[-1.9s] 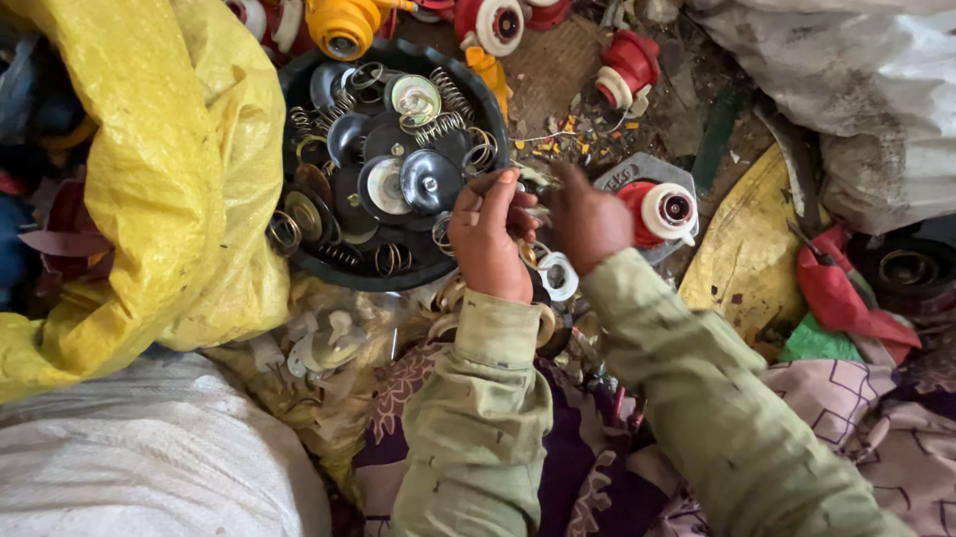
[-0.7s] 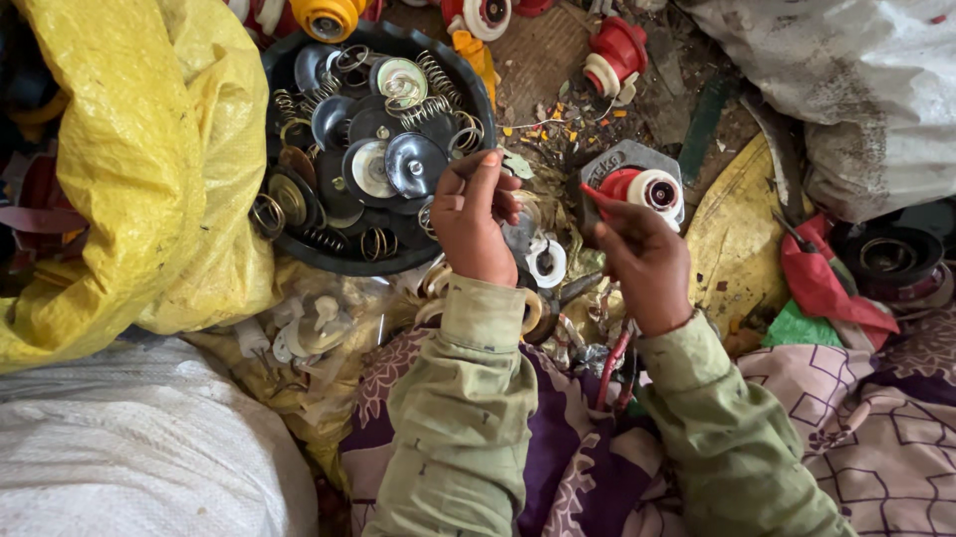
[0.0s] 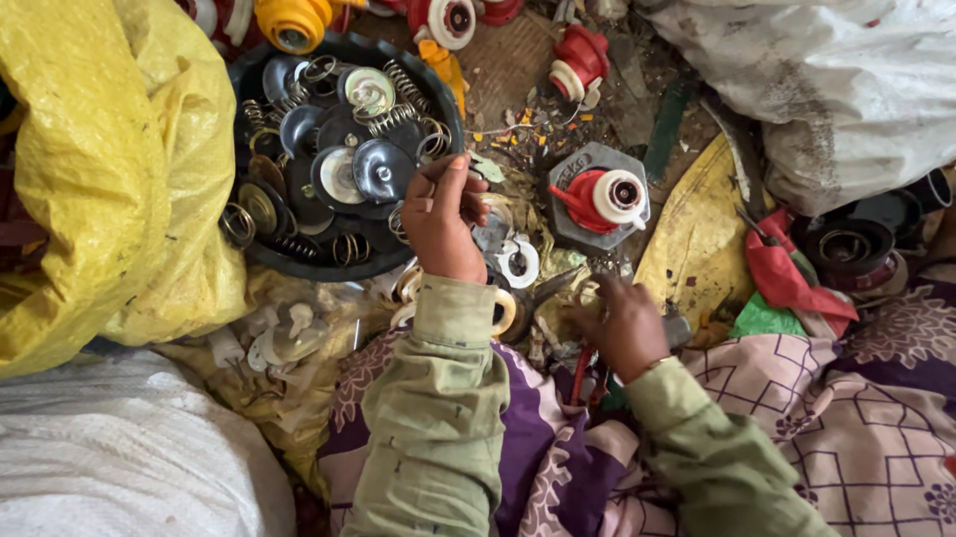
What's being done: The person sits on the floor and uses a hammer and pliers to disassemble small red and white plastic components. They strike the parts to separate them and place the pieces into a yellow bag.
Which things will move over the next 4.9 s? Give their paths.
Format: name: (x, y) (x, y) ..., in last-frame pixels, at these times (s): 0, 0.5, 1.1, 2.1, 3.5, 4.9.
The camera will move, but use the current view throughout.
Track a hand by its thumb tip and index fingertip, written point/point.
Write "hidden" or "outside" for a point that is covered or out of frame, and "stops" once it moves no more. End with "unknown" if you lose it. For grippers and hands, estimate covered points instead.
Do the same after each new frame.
crumpled foil wrapper: (547, 355) (552, 345) (540, 270) (618, 308) stops
left hand: (454, 160)/(461, 162) (456, 158)/(460, 160) (454, 157)/(460, 159) (466, 160)/(469, 161) (675, 295)/(694, 218) (563, 207)/(542, 143)
right hand: (569, 313)/(594, 282) (553, 359)/(555, 336) (590, 303)/(597, 260) (857, 444)/(920, 440) (859, 436)/(925, 434) (872, 439)/(939, 436)

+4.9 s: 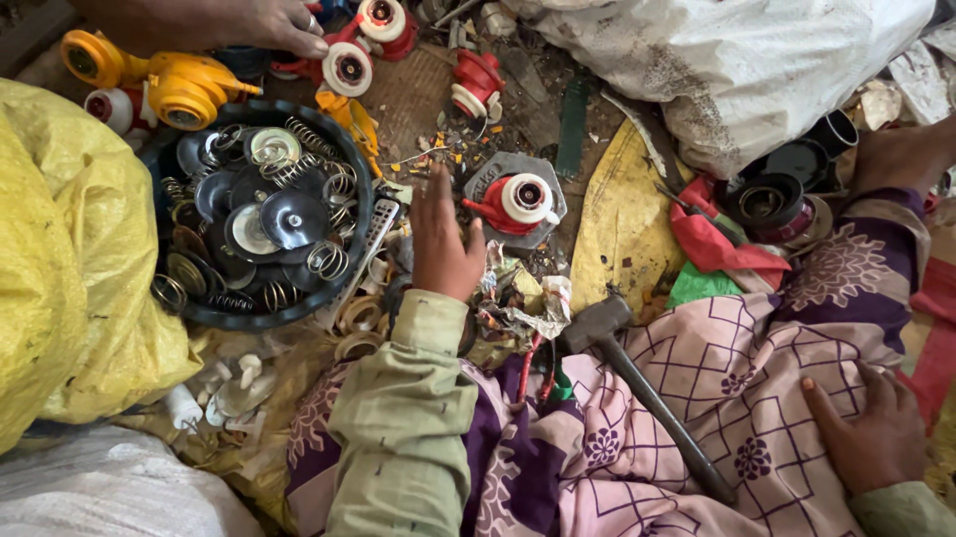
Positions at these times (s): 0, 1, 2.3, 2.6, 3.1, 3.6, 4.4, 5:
metal hammer: (630, 374) (616, 353) (605, 357) stops
left hand: (477, 224)/(441, 170) (498, 264)/(484, 263) (477, 224)/(482, 255) (470, 222)/(483, 251) (473, 221)/(485, 255) (473, 226)/(485, 259) (494, 232)/(481, 244) (505, 258)/(490, 264)
right hand: (809, 388)/(869, 374) (665, 412)/(683, 386) (607, 390)/(636, 385) (606, 390)/(634, 384) (606, 390)/(635, 385) (605, 389)/(633, 385) stops

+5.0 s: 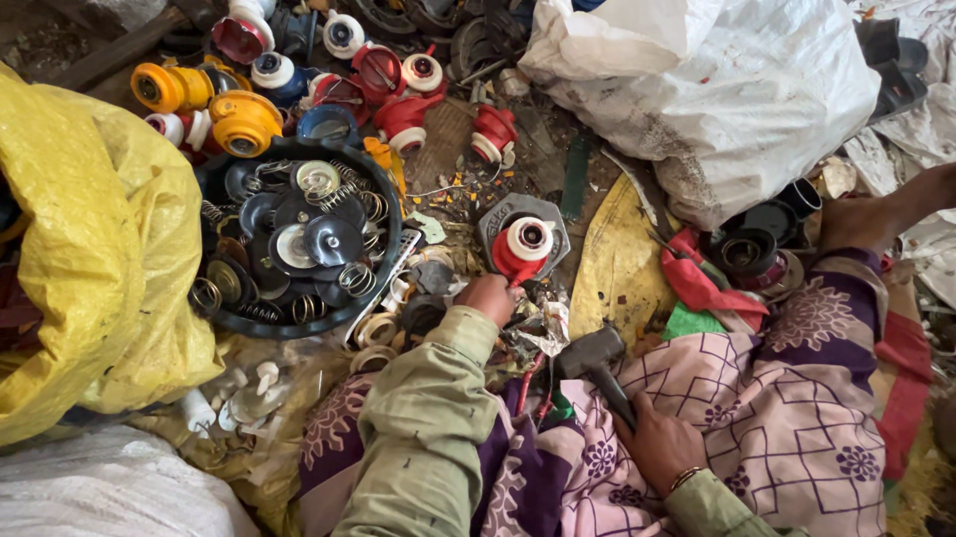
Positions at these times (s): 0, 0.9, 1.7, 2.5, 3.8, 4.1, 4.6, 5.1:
metal hammer: (608, 386) (606, 386) (609, 387) (608, 385) (619, 381) (614, 383) (674, 298) (566, 248)
left hand: (521, 289)/(506, 294) (498, 260)/(484, 267) (506, 262)/(489, 266) (510, 273)/(501, 271) (428, 212)/(466, 226) (445, 231)/(452, 217) (518, 259)/(497, 267) (520, 273)/(509, 280)
right hand: (614, 416)/(637, 409) (614, 417)/(638, 409) (615, 417)/(639, 409) (615, 417)/(638, 409) (645, 418)/(670, 408) (637, 415)/(666, 410) (674, 345)/(668, 377) (570, 284)/(573, 317)

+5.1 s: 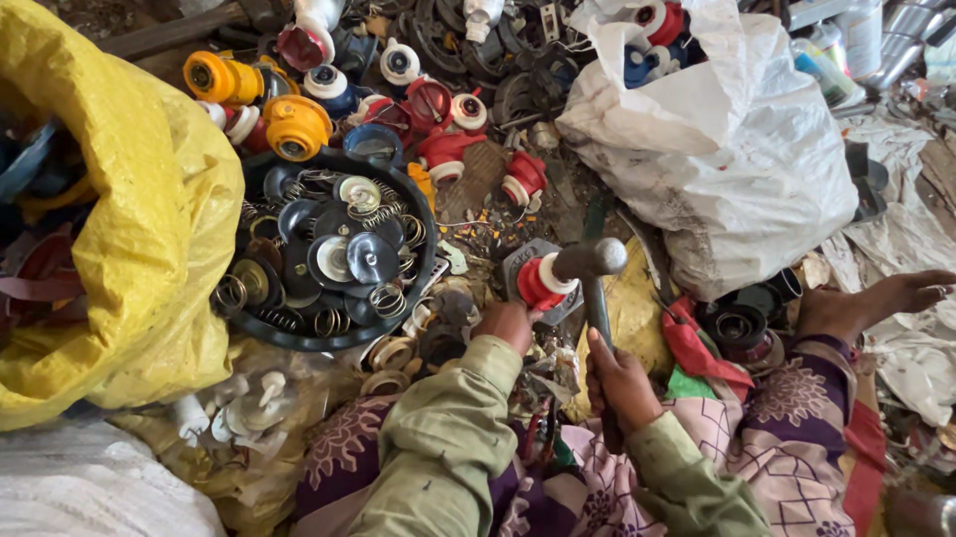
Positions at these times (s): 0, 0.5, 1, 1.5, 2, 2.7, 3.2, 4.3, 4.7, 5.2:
metal hammer: (595, 298) (591, 297) (591, 296) (738, 324) (784, 291) (882, 321) (574, 295) (617, 315) (634, 323) outside
left hand: (535, 315)/(521, 320) (542, 317)/(522, 322) (542, 314)/(523, 324) (536, 287)/(504, 306) (478, 253)/(482, 242) (484, 255)/(480, 240) (475, 255)/(461, 236) (479, 262)/(475, 250) (512, 263)/(505, 247) (487, 252)/(478, 237)
right hand: (595, 333)/(594, 366) (588, 332)/(589, 367) (585, 333)/(589, 369) (738, 381)/(688, 389) (690, 322)/(656, 358) (808, 379)/(750, 414) (597, 319)/(588, 360) (654, 314)/(631, 354) (656, 367)/(633, 403) outside/(929, 395)

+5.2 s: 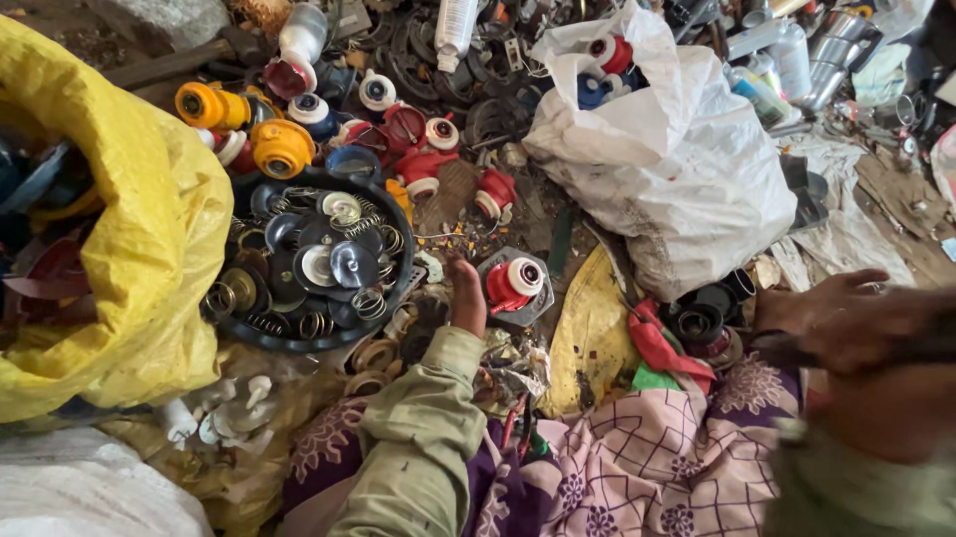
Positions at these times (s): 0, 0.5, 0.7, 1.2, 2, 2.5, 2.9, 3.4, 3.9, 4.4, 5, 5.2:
metal hammer: (911, 351) (544, 354) (602, 368) (603, 386) (606, 418) stops
left hand: (467, 258)/(458, 245) (472, 255)/(470, 246) (482, 260)/(481, 252) (497, 262)/(497, 248) (512, 311)/(493, 316) (509, 309)/(488, 320) (497, 300)/(497, 332) (493, 295)/(485, 325) (490, 295)/(491, 318) (480, 282)/(469, 290) (480, 296)/(473, 287) (480, 295)/(475, 286)
right hand: (939, 362)/(847, 354) (573, 402)/(566, 373) (642, 403)/(629, 431) (448, 470)/(442, 432) (593, 476)/(608, 430) (583, 479)/(592, 440) stops

